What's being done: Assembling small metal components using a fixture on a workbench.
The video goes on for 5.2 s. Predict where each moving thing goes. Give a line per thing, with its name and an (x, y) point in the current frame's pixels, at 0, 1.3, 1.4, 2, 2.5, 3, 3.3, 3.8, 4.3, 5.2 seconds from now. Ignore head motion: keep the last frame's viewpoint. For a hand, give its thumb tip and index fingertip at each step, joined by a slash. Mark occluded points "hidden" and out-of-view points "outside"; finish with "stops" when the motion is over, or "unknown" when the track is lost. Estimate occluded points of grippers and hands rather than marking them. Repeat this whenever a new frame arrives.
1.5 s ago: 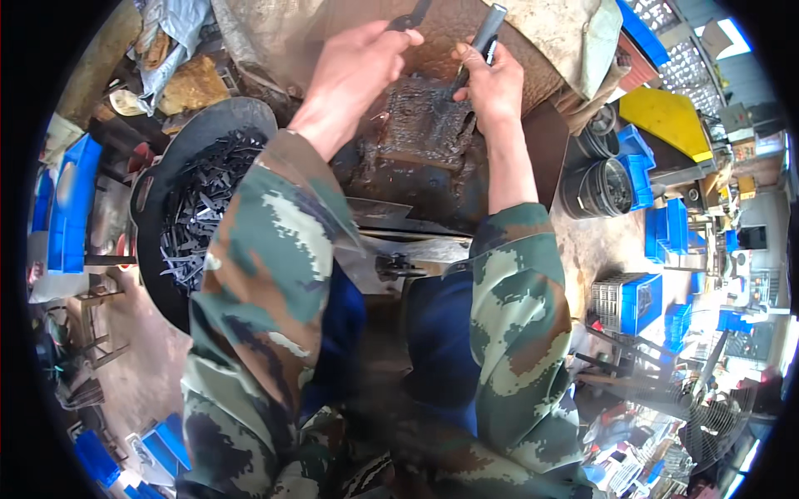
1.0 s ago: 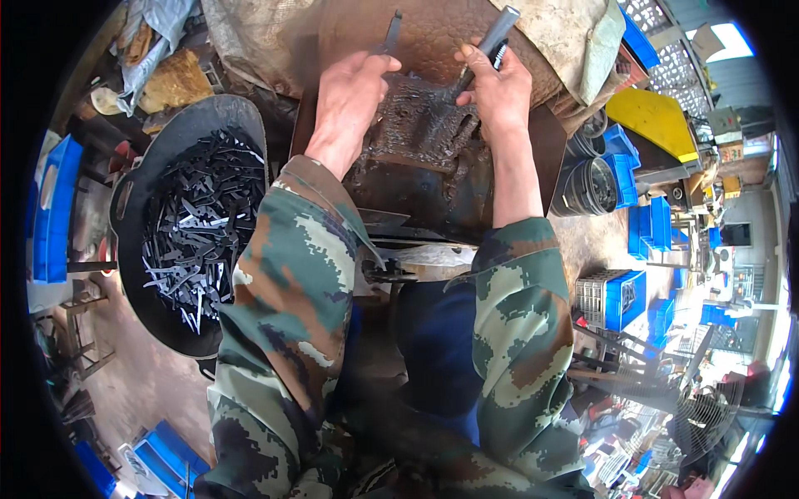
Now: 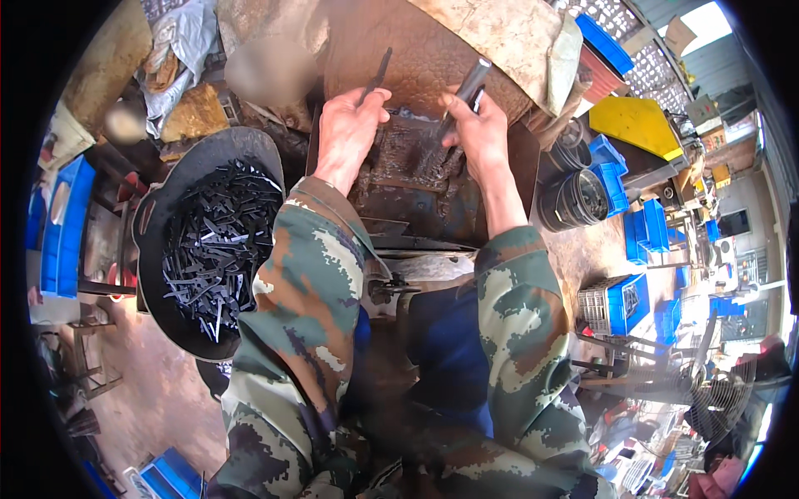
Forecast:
pivoting metal fixture with lever handle: (422, 150) (435, 219) (435, 219) (435, 219) (435, 219) (435, 219) (435, 219) (435, 219) (435, 219) (422, 227)
bunch of dark metal plier halves: (474, 106) (476, 158) (478, 158) (498, 172) (492, 180) (501, 168) (495, 168) (491, 172) (477, 206) hidden
dark metal plier half: hidden (438, 143) (442, 147) (465, 173) (470, 153) (478, 151) (471, 152) (440, 158) (365, 110) (365, 110)
dark metal plier half: (376, 80) (422, 132) (430, 137) (411, 166) (436, 162) (476, 181) (467, 174) (424, 157) (386, 168) (362, 145)
left hand: (380, 95)/(385, 101) (422, 149)/(426, 160) (429, 149)/(433, 163) (388, 167)/(393, 168) (462, 181)/(461, 168) (463, 194)/(461, 171) (452, 185)/(451, 166) (436, 166)/(435, 150) (377, 177)/(383, 170) (360, 154)/(362, 155)
right hand: (445, 99)/(448, 96) (458, 146)/(453, 139) (456, 145)/(450, 139) (479, 157)/(463, 152) (494, 149)/(478, 135) (490, 151)/(473, 139) (480, 153)/(464, 142) (477, 157)/(461, 148) (463, 201)/(457, 193) (432, 291)/(410, 273)

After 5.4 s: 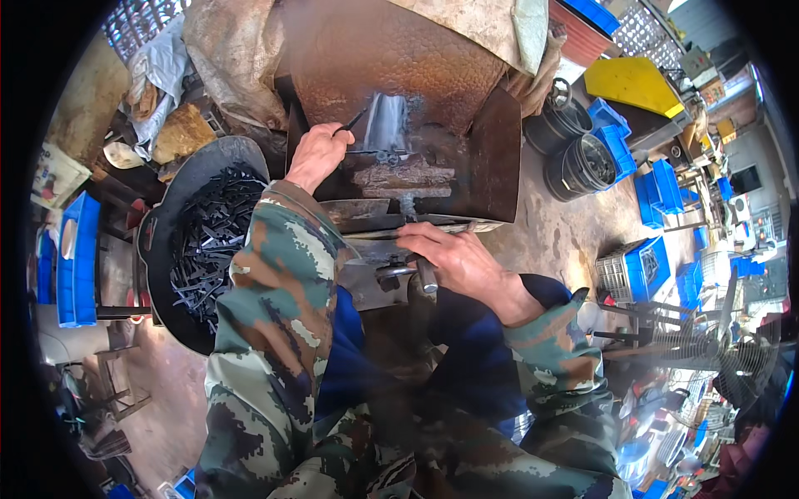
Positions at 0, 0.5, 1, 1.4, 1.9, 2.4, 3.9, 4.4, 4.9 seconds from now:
pivoting metal fixture with lever handle: (407, 196) (367, 147) (410, 122) (412, 109) (418, 100) (424, 99) (401, 185) (384, 194) (402, 193)
bunch of dark metal plier halves: hidden (440, 110) (446, 50) (447, 47) (445, 48) (449, 50) hidden hidden (442, 132)
dark metal plier half: (387, 156) (387, 156) (387, 156) (387, 156) (387, 156) (387, 156) (387, 156) (387, 156) (398, 118)
dark metal plier half: (350, 124) (363, 105) (381, 83) (384, 83) (396, 82) (406, 88) (361, 99) (351, 148) (383, 114)
left hand: (340, 135)/(341, 139) (327, 100)/(333, 95) (365, 96)/(366, 96) (370, 93)/(375, 98) (382, 92)/(386, 99) (392, 92)/(395, 94) (363, 108)/(362, 111) (355, 159)/(356, 154) (386, 129)/(394, 137)
right hand: (425, 263)/(403, 243) (408, 113)/(416, 108) (412, 53)/(418, 51) (414, 51)/(422, 45) (414, 50)/(421, 46) (415, 51)/(422, 47) (424, 240)/(403, 228) (417, 240)/(394, 228) (417, 126)/(413, 119)

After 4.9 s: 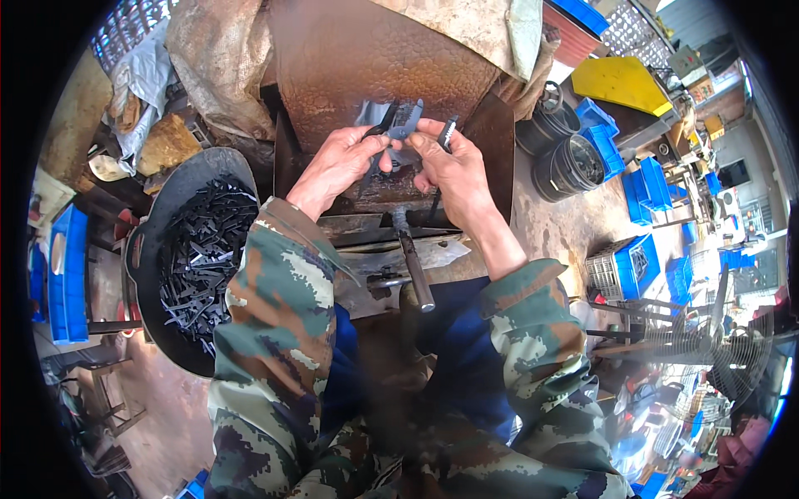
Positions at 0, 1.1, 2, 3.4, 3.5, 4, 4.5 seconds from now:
pivoting metal fixture with lever handle: (397, 203) (397, 203) (397, 203) (408, 131) (412, 128) (399, 132) (400, 133)
bunch of dark metal plier halves: (444, 142) (473, 152) (497, 206) (451, 63) (451, 60) (448, 57) (444, 59)
dark metal plier half: (402, 130) (458, 161) hidden hidden hidden hidden hidden
dark metal plier half: (383, 122) (380, 166) (333, 105) stops
left hand: (386, 139)/(395, 146) (358, 171)/(371, 164) (348, 153)/(343, 153) (349, 103)/(348, 103) (348, 103)/(349, 104) (279, 124)/(287, 116) (212, 310)/(207, 298)
right hand: (419, 136)/(415, 129) (468, 137)/(447, 144) (469, 189)/(458, 196) (416, 60)/(423, 62) (415, 59)/(421, 59) (413, 55)/(419, 57) (407, 55)/(415, 52)

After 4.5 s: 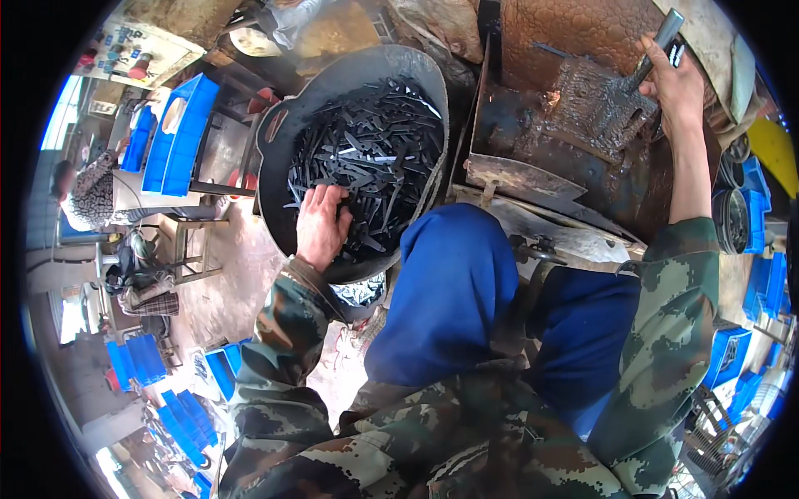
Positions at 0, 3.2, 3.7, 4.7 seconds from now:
bunch of dark metal plier halves: (674, 60) hidden hidden (658, 60)
dark metal plier half: hidden (554, 250) (559, 181) (541, 15)
left hand: (344, 210)/(343, 197) (558, 260)/(565, 279) (604, 19)/(621, 46) (549, 33)/(566, 52)

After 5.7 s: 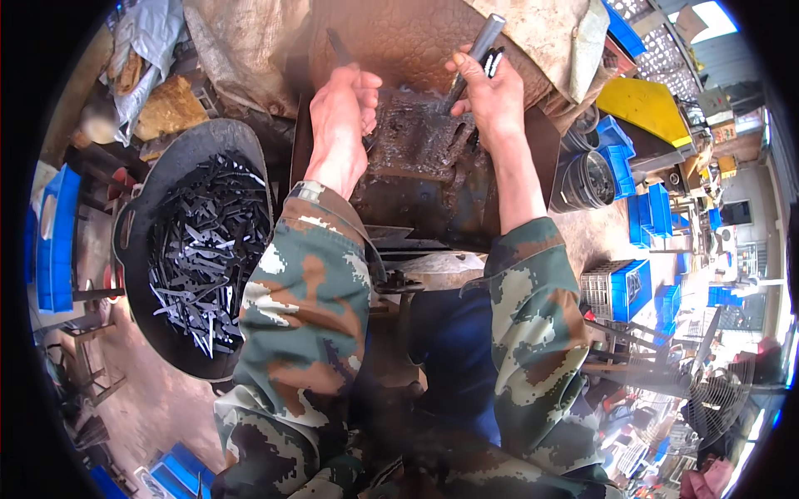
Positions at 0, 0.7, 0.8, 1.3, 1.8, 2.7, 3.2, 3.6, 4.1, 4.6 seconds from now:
pivoting metal fixture with lever handle: (424, 133) (415, 137) (413, 140) (426, 205) (432, 225) stops
bunch of dark metal plier halves: (491, 67) (478, 72) (479, 82) (468, 168) (453, 263) (506, 178) (506, 188) (511, 193) (500, 204) (490, 218)
dark metal plier half: hidden hidden hidden (414, 174) (414, 174) (494, 162) (477, 186) (484, 190) (487, 189) hidden
dark metal plier half: (341, 52) (329, 51) (328, 50) (388, 93) (378, 154) (427, 126) (396, 159) (393, 158) (397, 165) (364, 89)
left hand: (353, 69)/(372, 82) (348, 61)/(364, 77) (354, 63)/(370, 75) (386, 113)/(381, 120) (370, 167)/(360, 170) (431, 152)/(432, 160) (378, 167)/(384, 165) (371, 172)/(386, 163) (381, 170)/(394, 164) (379, 154)/(373, 150)
right hand: (456, 55)/(461, 51) (445, 65)/(450, 61) (452, 78)/(456, 73) (440, 274)/(429, 259) (449, 283)/(428, 271) (480, 159)/(473, 153) (492, 166)/(470, 172) (502, 167)/(478, 178) (506, 173)/(481, 175) (462, 210)/(453, 220)

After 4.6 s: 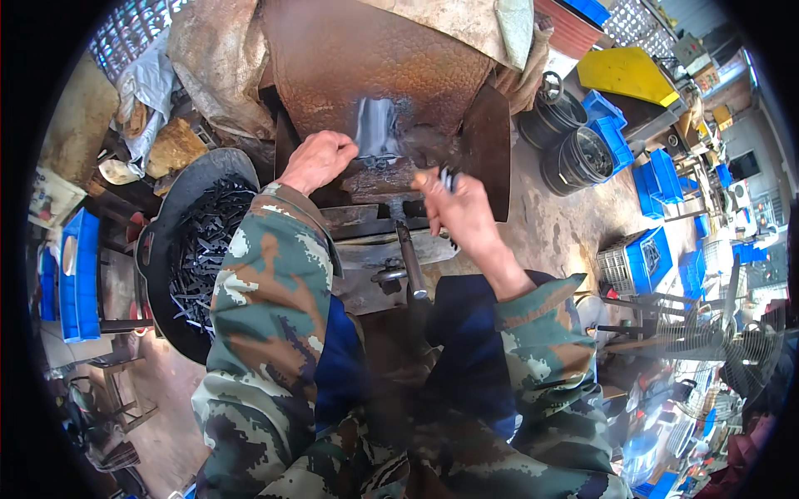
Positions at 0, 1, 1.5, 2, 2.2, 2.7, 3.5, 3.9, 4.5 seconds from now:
pivoting metal fixture with lever handle: (395, 196) (378, 156) (402, 132) (393, 131) (386, 131) stops
bunch of dark metal plier halves: (448, 182) (435, 140) (437, 59) (436, 57) (434, 55) stops
dark metal plier half: hidden hidden hidden hidden hidden hidden (206, 268) (201, 292) (204, 266)
left hand: (352, 151)/(350, 150) (327, 101)/(329, 101) (356, 87)/(356, 93) (318, 93)/(333, 97) (222, 186)/(229, 182) (221, 295)/(221, 281) (209, 271)/(215, 261) (204, 294)/(208, 281) (218, 266)/(217, 249)
right hand: (419, 178)/(417, 191) (398, 142)/(403, 131) (404, 62)/(410, 62) (405, 60)/(412, 60) (403, 59)/(408, 61) (399, 59)/(408, 59) stops

